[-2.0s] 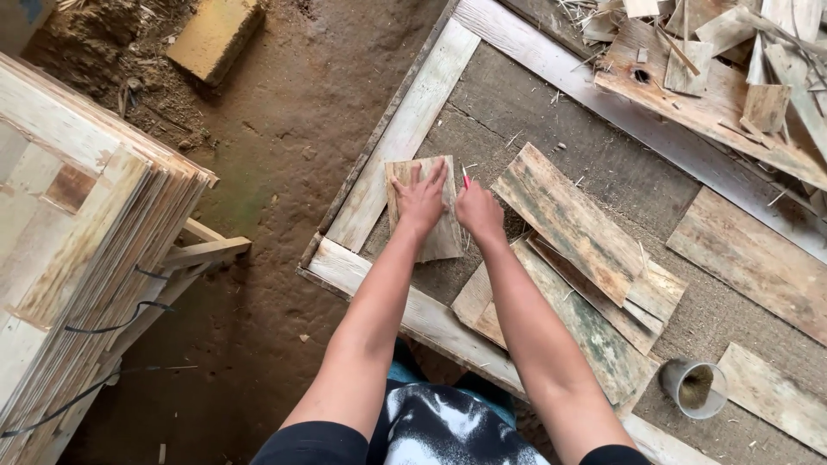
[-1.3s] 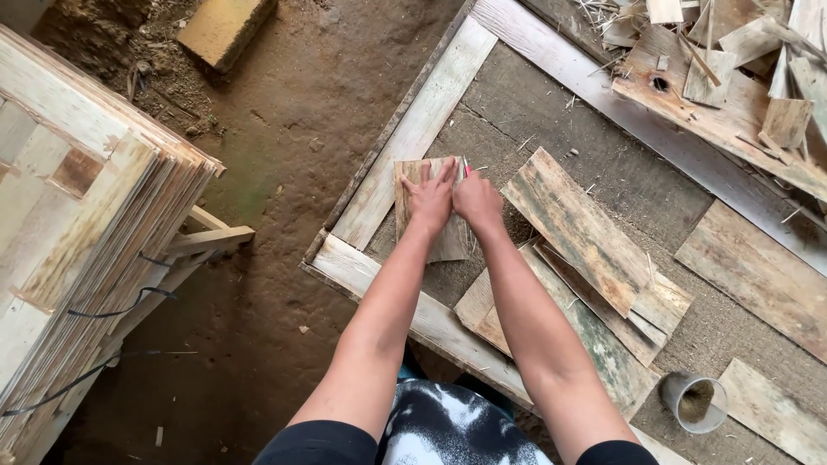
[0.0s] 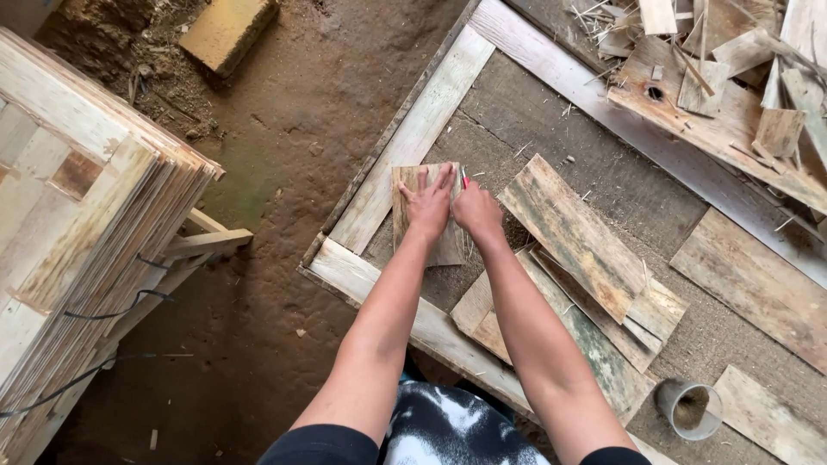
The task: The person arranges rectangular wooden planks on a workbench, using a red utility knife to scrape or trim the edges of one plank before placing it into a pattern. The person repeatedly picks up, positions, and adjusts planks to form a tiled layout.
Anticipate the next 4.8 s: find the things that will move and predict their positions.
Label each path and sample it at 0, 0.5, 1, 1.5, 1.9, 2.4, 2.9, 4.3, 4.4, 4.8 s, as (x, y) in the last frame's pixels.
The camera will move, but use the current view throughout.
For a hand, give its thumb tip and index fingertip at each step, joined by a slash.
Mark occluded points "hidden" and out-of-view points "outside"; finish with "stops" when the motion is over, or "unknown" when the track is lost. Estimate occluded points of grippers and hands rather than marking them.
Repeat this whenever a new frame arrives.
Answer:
red utility knife: (464, 182) (467, 217) (471, 239) (474, 214) (469, 225) (473, 270) (476, 248) (484, 234) (476, 235) (498, 226)
short rectangular wooden plank: (428, 214) (427, 214) (427, 208) (429, 211) (427, 209) (427, 208) (429, 210) (417, 221) stops
left hand: (448, 210)/(451, 175) (449, 216)/(451, 175) (449, 211)/(453, 174) (454, 224)/(455, 181) (456, 224)/(458, 180) (456, 222)/(457, 179) (448, 266)/(443, 210) (432, 243)/(445, 184) (429, 245)/(442, 185) (428, 242)/(442, 178)
right hand: (458, 194)/(464, 198) (464, 229)/(467, 231) (469, 250)/(472, 257) (468, 224)/(473, 228) (465, 241)/(468, 241) (471, 281)/(472, 285) (463, 256)/(470, 256) (468, 247)/(472, 246) (464, 245)/(469, 243) (483, 232)/(488, 232)

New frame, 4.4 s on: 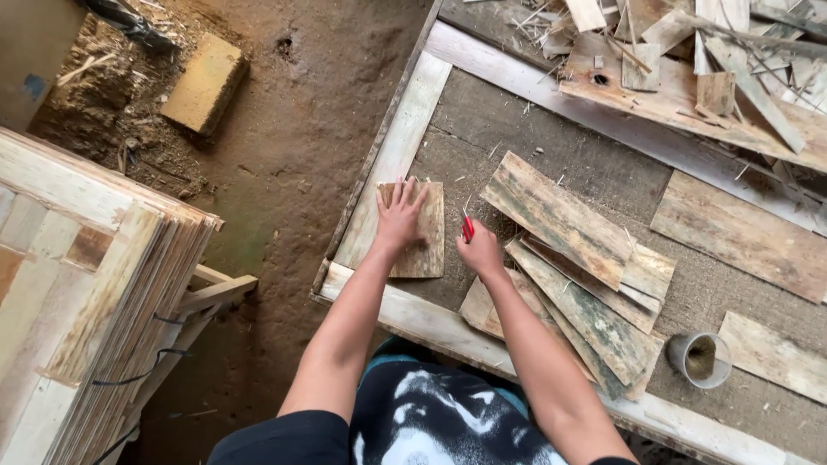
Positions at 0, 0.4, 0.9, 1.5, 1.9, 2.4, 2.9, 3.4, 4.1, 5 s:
red utility knife: (468, 229) (486, 216) (493, 207) (487, 204) (486, 225) (473, 230) (477, 223) (477, 213) (466, 185) (465, 198)
short rectangular wooden plank: (411, 230) (413, 229) (416, 226) (416, 226) (420, 224) (418, 225) (419, 224) (429, 216) (427, 215) hidden
left hand: (426, 245)/(427, 188) (425, 242)/(426, 181) (429, 237)/(433, 178) (431, 236)/(436, 178) (432, 234)/(438, 178) (433, 229)/(435, 179) (437, 228)/(438, 181) (449, 227)/(455, 189) (445, 230)/(450, 182) unknown
right hand: (458, 240)/(463, 237) (473, 225)/(478, 224) (480, 213)/(483, 218) (472, 215)/(474, 216) (464, 243)/(478, 239) (459, 244)/(466, 238) (465, 229)/(469, 228) (465, 219)/(468, 218) (460, 199)/(465, 202) (459, 214)/(463, 220)

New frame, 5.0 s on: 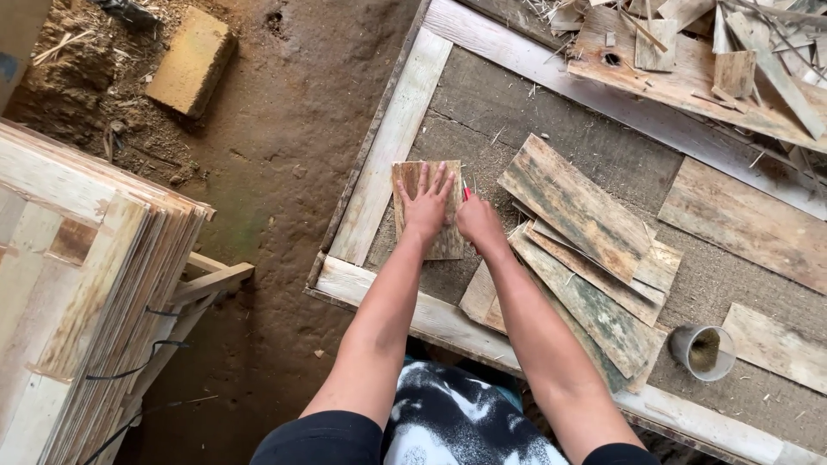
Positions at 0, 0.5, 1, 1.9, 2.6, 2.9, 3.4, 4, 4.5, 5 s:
red utility knife: (467, 195) (466, 212) (463, 222) (463, 231) (466, 249) (467, 257) (486, 266) (502, 195) stops
short rectangular wooden plank: hidden hidden (425, 209) (426, 208) (427, 203) (427, 206) (427, 201) (433, 207) (446, 189) (488, 151)
right hand: (461, 213)/(464, 218) (460, 231)/(463, 235) (457, 241)/(464, 240) (458, 251)/(470, 244) (463, 266)/(467, 264) (466, 274)/(468, 272) (475, 285)/(477, 290) (465, 230)/(470, 220) (475, 214)/(483, 205) (514, 196)/(521, 188)

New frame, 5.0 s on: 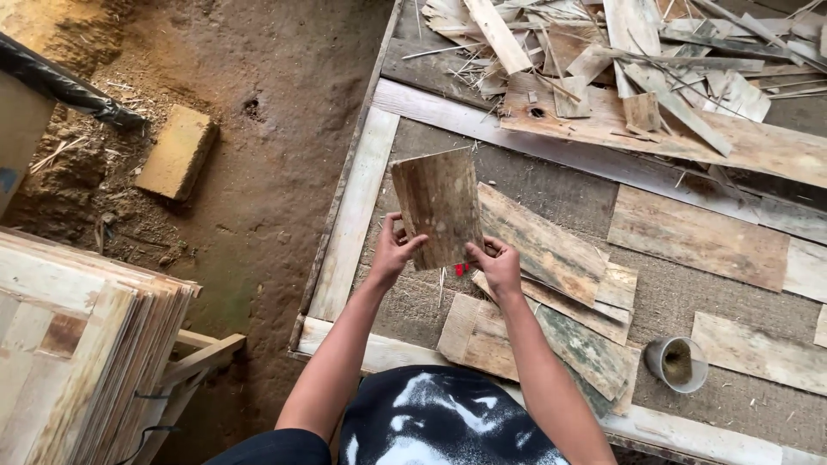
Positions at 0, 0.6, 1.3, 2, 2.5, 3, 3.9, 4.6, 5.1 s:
short rectangular wooden plank: (438, 208) (446, 223) (426, 212) (447, 163) (446, 165) (444, 164) (437, 158) stops
left hand: (420, 235)/(409, 220) (430, 246)/(411, 220) (409, 230)/(393, 212) (397, 191)/(388, 175) (413, 191)/(403, 159) (409, 192)/(402, 160) (398, 184)/(390, 162) stops
right hand: (467, 244)/(473, 236) (464, 265)/(471, 262) (468, 250)/(472, 246) (488, 170)/(496, 167) (488, 185)/(492, 179) (478, 209)/(488, 195) (476, 172)/(483, 167) stops

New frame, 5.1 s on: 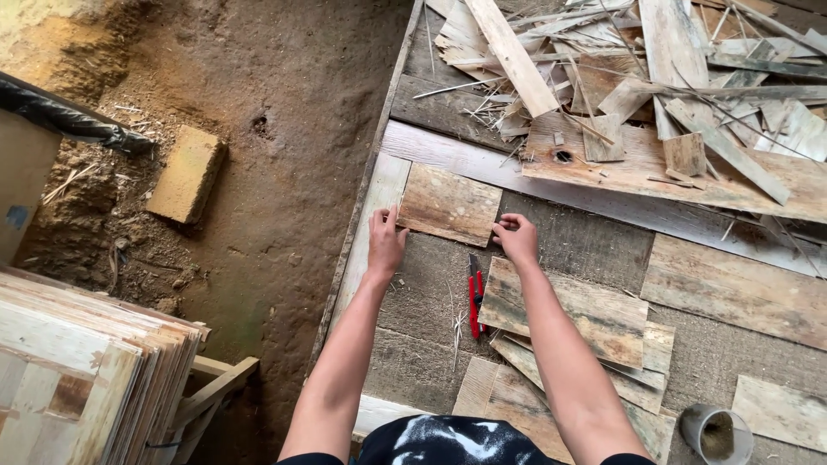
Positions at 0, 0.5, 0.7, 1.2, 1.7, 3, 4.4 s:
wide tan plank with dark streak: (563, 313) (563, 313) (567, 314) (562, 310) (568, 365) (576, 245) (504, 194)
left hand: (408, 235)/(398, 210) (462, 301)/(453, 289) (486, 307)/(461, 287) (479, 304)/(475, 293) (482, 322)/(485, 314) (495, 258)/(494, 242) (485, 326)/(471, 307)
right hand: (492, 226)/(503, 219) (558, 338)/(558, 331) (593, 412)/(593, 405) (623, 423)/(624, 413) (668, 382)/(660, 367) (644, 277)/(653, 269) (633, 398)/(638, 384)

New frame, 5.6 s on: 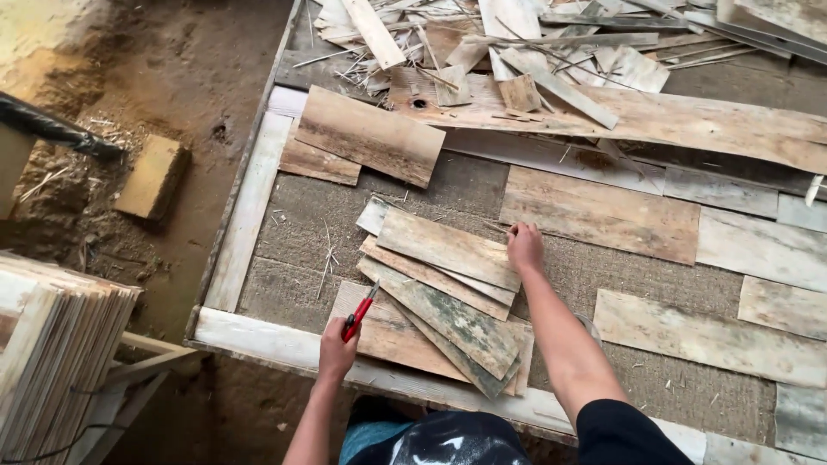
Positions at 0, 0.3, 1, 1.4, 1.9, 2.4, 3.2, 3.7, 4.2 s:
red utility knife: (358, 314) (362, 306) (377, 282) (380, 284) (368, 281) (366, 280) (294, 288) (340, 278) (349, 293)
bunch of pale narrow planks: (445, 254) (445, 254) (445, 254) (445, 254) (435, 250) (435, 262) (395, 210) stops
green-stained narrow planks: (443, 319) (443, 319) (443, 319) (443, 319) (428, 311) (427, 318) (382, 273) (397, 231) (397, 231)
wide reddish-brown plank: (398, 336) (398, 336) (398, 336) (398, 336) (398, 336) (398, 336) (398, 336) (398, 336) (427, 342)
left hand: (359, 325)/(352, 329) (363, 318)/(354, 322) (384, 302)/(376, 304) (401, 303)/(391, 305) (396, 300)/(384, 302) (402, 290)/(381, 297) (344, 279)/(324, 289) (367, 289)/(346, 290) (367, 316)/(346, 303)
right hand: (506, 234)/(508, 234) (504, 238)/(505, 233) (493, 270)/(501, 261) (491, 322)/(519, 314) (489, 277)/(514, 294) (491, 298)/(501, 302) (496, 246)/(506, 247) (495, 359)/(527, 362) (499, 364)/(528, 367)

